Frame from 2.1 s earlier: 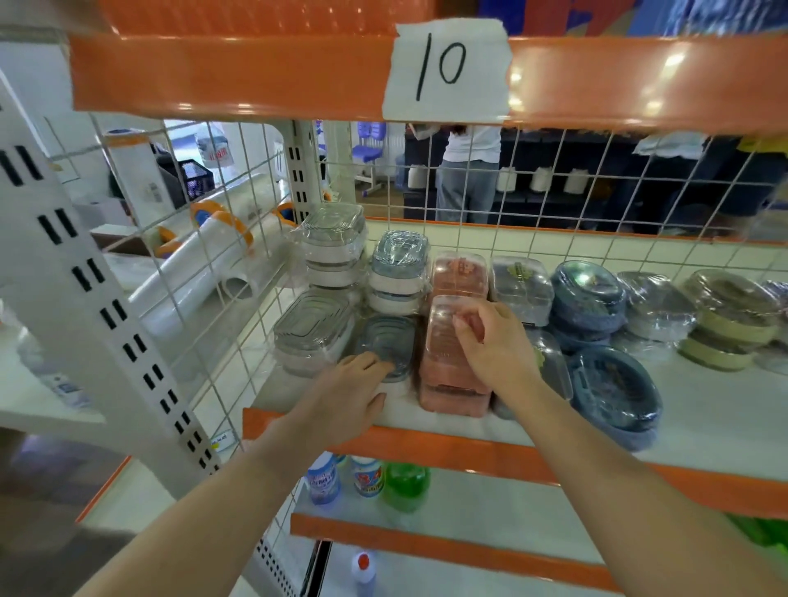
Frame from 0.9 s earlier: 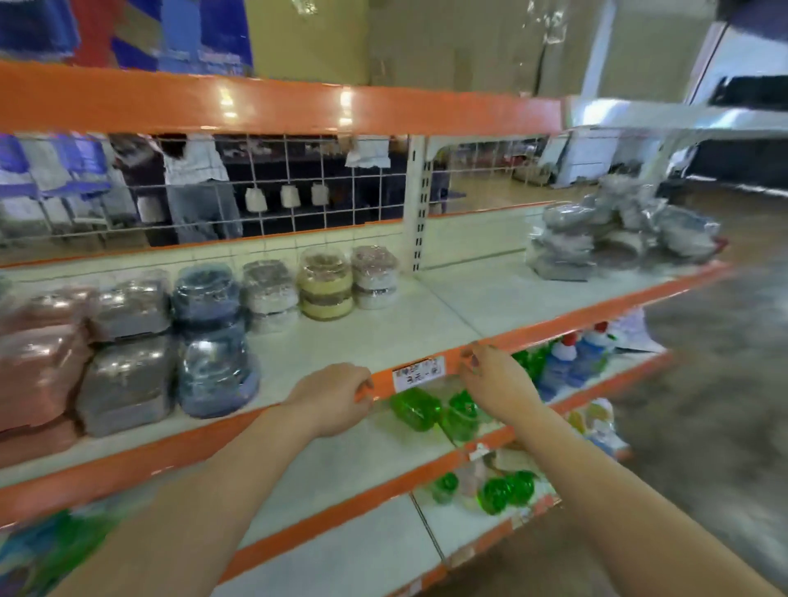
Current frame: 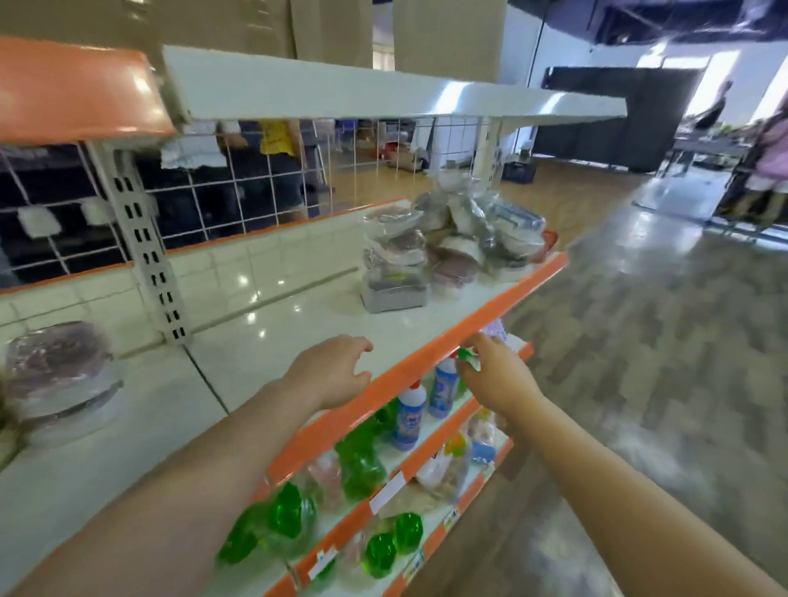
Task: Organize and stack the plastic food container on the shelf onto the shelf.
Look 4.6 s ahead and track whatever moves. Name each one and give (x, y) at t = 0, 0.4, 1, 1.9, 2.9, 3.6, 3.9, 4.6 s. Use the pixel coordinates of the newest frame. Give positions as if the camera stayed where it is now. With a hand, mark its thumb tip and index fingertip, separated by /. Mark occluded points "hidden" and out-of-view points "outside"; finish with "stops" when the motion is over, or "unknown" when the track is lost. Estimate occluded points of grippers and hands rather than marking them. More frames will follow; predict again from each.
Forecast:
wrapped white container with pale green lid: (393, 222) (393, 222) (393, 222) (389, 221) (384, 212) (345, 234) (331, 276) (319, 315)
wrapped white container with clear lid: (454, 182) (454, 182) (454, 182) (454, 181) (434, 161) (373, 230) (355, 271) (358, 309)
left hand: (372, 363)/(372, 334) (390, 287)/(385, 269) (409, 222)/(398, 206) (402, 230)/(364, 222) (399, 223)/(356, 207) (344, 236)/(348, 249) (336, 269)/(324, 278) (367, 297)/(310, 329)
right hand: (459, 356)/(462, 337) (465, 288)/(472, 273) (467, 216)/(472, 198) (459, 168)/(471, 182) (443, 169)/(458, 147) (391, 238)/(398, 198) (371, 263)/(365, 257) (378, 304)/(355, 317)

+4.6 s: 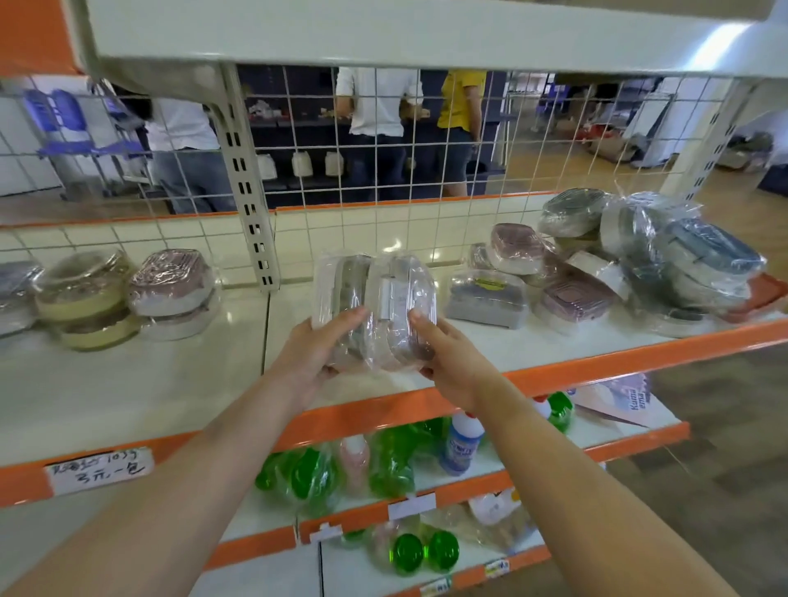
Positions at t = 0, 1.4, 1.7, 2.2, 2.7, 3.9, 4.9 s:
wrapped white container with pale green lid: (345, 305) outside outside outside outside outside outside
wrapped white container with clear lid: (403, 310) (17, 408) outside outside outside outside outside
left hand: (380, 303)/(347, 315) outside outside outside outside outside outside
right hand: (406, 314)/(397, 318) (25, 405)/(93, 389) outside outside outside outside outside

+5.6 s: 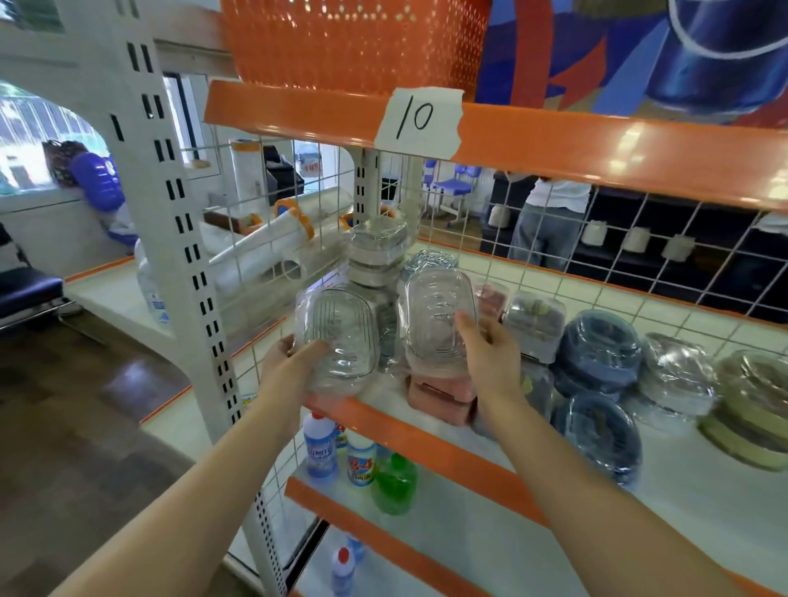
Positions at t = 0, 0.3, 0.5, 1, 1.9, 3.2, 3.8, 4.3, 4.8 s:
wrapped white container with pale green lid: (337, 334) (325, 324) (334, 311) (345, 291) (343, 293) (357, 293) (339, 297) stops
wrapped white container with clear lid: (440, 321) (431, 300) (411, 289) (401, 293) (413, 281) (411, 286) (440, 300) (547, 350) (612, 403)
left hand: (336, 342)/(309, 337) (329, 330)/(283, 317) (334, 311)/(275, 289) (335, 267)/(291, 256) (310, 266)/(291, 253) (359, 304)/(317, 260) (379, 280)/(382, 264) (469, 344)/(474, 337) (498, 364)/(484, 335)
right hand: (459, 307)/(452, 318) (451, 288)/(450, 312) (433, 275)/(441, 301) (414, 275)/(424, 289) (428, 264)/(429, 278) (425, 271)/(429, 282) (463, 290)/(453, 299) (572, 340)/(557, 368) (646, 397)/(629, 415)

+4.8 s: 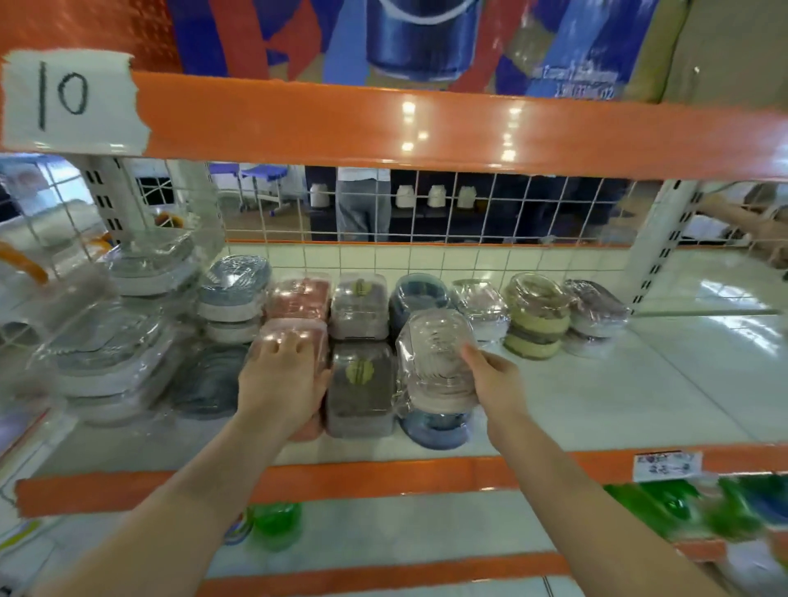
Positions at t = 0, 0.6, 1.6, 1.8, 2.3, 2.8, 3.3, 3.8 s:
wrapped white container with clear lid: (438, 359) (523, 384) (508, 387) (504, 386) (504, 377) (505, 371) (513, 371) (530, 373)
left hand: (332, 363)/(311, 336) (464, 386)/(447, 341) (474, 380)/(461, 371) (475, 379)/(464, 366) (477, 378)/(463, 361) (474, 374)/(461, 370) (471, 368)/(460, 365) (474, 367)/(469, 380)
right hand: (461, 344)/(453, 364) (548, 371)/(540, 390) (540, 371)/(532, 368) (533, 372)/(529, 367) (526, 384)/(528, 361) (529, 379)/(531, 353) (539, 377)/(537, 354) (557, 375)/(551, 357)

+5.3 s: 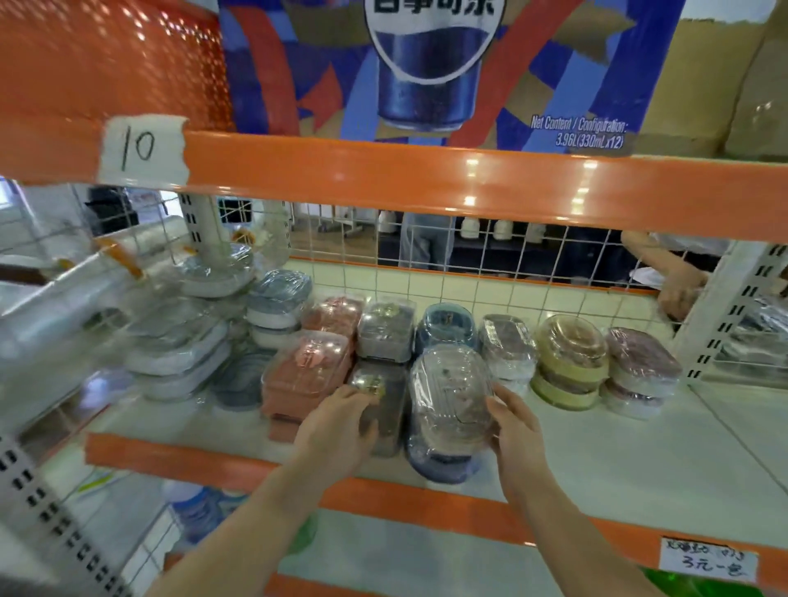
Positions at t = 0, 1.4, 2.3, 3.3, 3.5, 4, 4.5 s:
wrapped white container with clear lid: (452, 398) (396, 359) (520, 428) (518, 416) (515, 415) (517, 416) (521, 424)
left hand: (378, 411)/(380, 389) (297, 378)/(302, 371) (464, 412)/(463, 387) (472, 389)/(461, 397) (472, 387)/(455, 398) (469, 389)/(462, 396) (462, 385)/(463, 386)
right hand: (486, 401)/(478, 384) (427, 355)/(428, 340) (551, 424)/(547, 417) (502, 443)/(528, 395) (501, 439)/(533, 396) (494, 416)/(524, 389) (497, 364)/(517, 329)

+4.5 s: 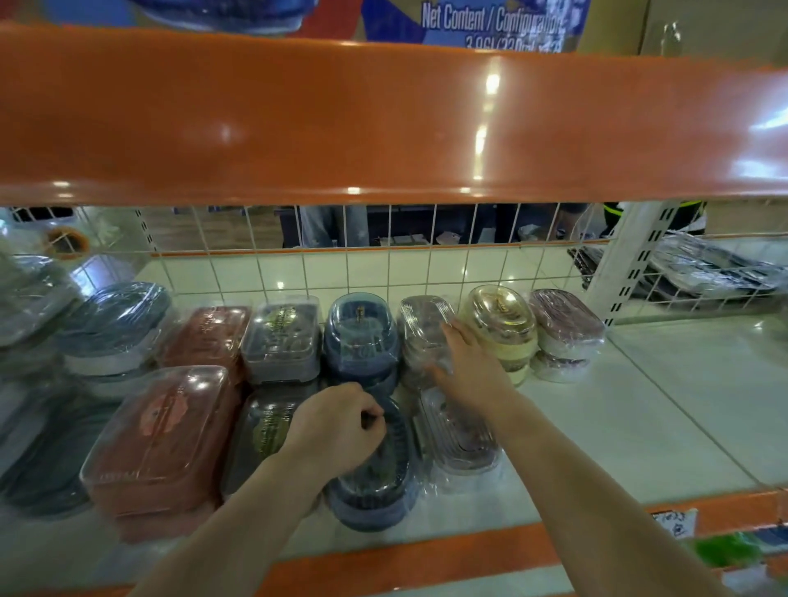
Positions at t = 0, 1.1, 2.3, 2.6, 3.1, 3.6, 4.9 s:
left hand: (386, 401)/(388, 398) (444, 411)/(438, 413) outside outside outside outside outside
right hand: (425, 360)/(440, 313) (551, 407)/(549, 377) outside outside outside outside outside

